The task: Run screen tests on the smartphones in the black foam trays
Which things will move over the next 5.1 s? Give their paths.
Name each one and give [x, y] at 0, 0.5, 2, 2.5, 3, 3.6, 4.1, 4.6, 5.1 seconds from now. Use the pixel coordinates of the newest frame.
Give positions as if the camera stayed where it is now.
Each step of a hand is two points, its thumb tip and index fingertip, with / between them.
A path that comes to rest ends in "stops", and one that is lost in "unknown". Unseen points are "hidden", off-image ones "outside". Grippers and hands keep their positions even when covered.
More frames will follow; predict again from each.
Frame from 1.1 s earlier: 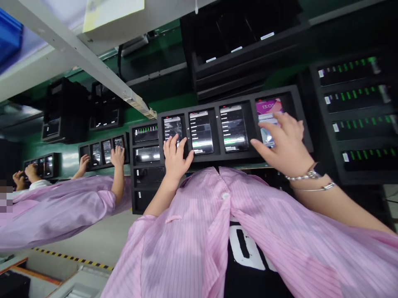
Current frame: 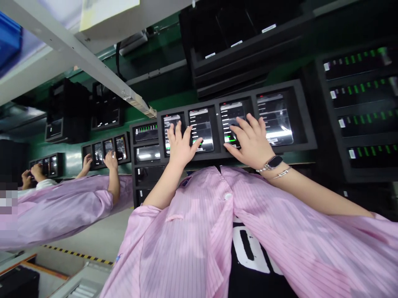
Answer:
left hand: [201, 139]/[191, 127] [200, 137]/[191, 126] [176, 139]/[163, 128] [210, 149]/[205, 137] [209, 149]/[205, 138] [183, 151]/[176, 142] [179, 150]/[176, 142] [178, 150]/[170, 139] [175, 156]/[172, 146]
right hand: [226, 143]/[229, 127] [225, 142]/[228, 125] [262, 133]/[280, 112] [240, 150]/[249, 129] [241, 149]/[247, 132] [273, 149]/[289, 126] [270, 146]/[279, 134] [271, 133]/[284, 119] outside

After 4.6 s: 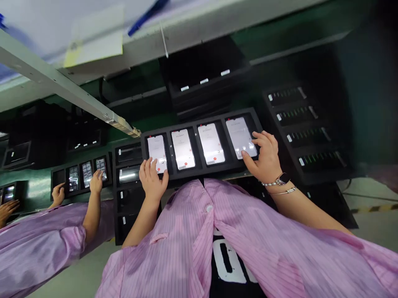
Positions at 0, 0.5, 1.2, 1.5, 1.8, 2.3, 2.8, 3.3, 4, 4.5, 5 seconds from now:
blue pen: [147, 17] [145, 32] [181, 135] [228, 177] [245, 186] [369, 159] [282, 147] [278, 148] [235, 160] [206, 165] [176, 169]
small blue pen cap: [134, 29] [138, 45] [168, 156] [201, 175] [216, 188] [176, 180] [161, 168] [163, 169] [167, 173] [169, 177] [152, 179]
left hand: [165, 170]/[157, 160] [162, 176]/[159, 167] [163, 168]/[146, 154] [204, 177]/[205, 172] [224, 194]/[212, 193] [179, 182]/[179, 194] [166, 168]/[166, 176] [166, 171]/[169, 175] [169, 175]/[171, 178] [169, 179]/[173, 179] [150, 181]/[158, 181]
right hand: [242, 151]/[250, 140] [155, 19]/[152, 16] [181, 128]/[160, 123] [239, 191]/[214, 181] [237, 210]/[230, 188] [318, 153]/[321, 152] [258, 145]/[269, 149] [250, 146]/[261, 149] [214, 157]/[223, 160] [196, 165]/[203, 167] [164, 173]/[172, 173]

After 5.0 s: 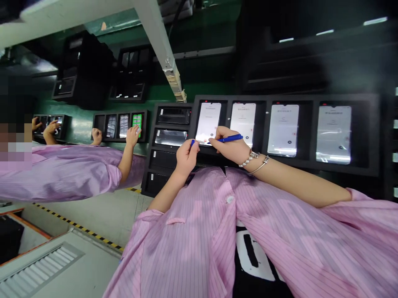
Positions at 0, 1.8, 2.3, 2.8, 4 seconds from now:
blue pen: [226, 139] hidden hidden [230, 160] hidden
left hand: [196, 142]/[199, 146] [236, 156]/[230, 160] [238, 161]/[232, 165] [235, 162]/[229, 161] unknown

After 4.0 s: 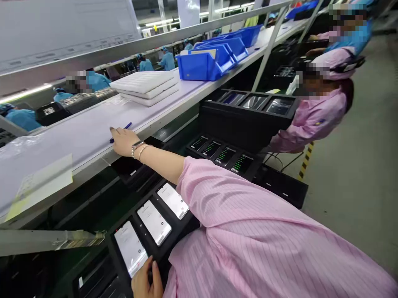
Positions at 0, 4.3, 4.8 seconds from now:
black smartphone: [173, 201] hidden [182, 202]
black smartphone: [154, 222] [164, 225] hidden

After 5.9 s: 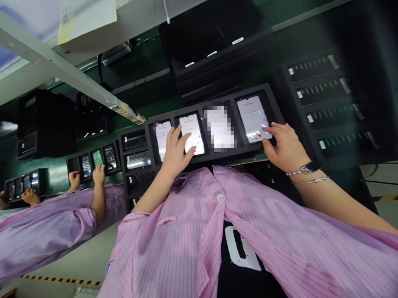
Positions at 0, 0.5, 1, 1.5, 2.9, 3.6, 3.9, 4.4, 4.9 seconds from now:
left hand: [194, 146]/[189, 133] [184, 161]/[175, 149] [193, 166]/[187, 153] [198, 165]/[191, 152] [176, 165]/[168, 154] [168, 165]/[158, 155] [168, 166]/[159, 156] [168, 165]/[154, 153] [189, 146]/[179, 130]
right hand: [265, 140]/[262, 130] [255, 144]/[257, 132] [236, 154]/[234, 144] [240, 158]/[237, 145] [229, 160]/[229, 142] [253, 156]/[260, 135] [251, 154]/[261, 131] [250, 153]/[265, 130] [224, 135]/[229, 114]

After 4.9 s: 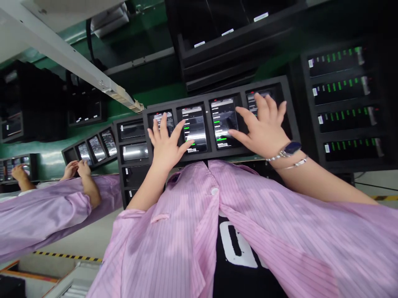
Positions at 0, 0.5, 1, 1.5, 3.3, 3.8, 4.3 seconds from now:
left hand: [190, 141]/[181, 122] [197, 178]/[192, 161] [197, 135]/[187, 122] [198, 150]/[185, 131] [206, 135]/[195, 122] [264, 132]/[259, 113] [174, 132]/[168, 125]
right hand: [229, 132]/[237, 109] [260, 169]/[253, 152] [224, 126]/[235, 111] [224, 148]/[228, 127] unknown

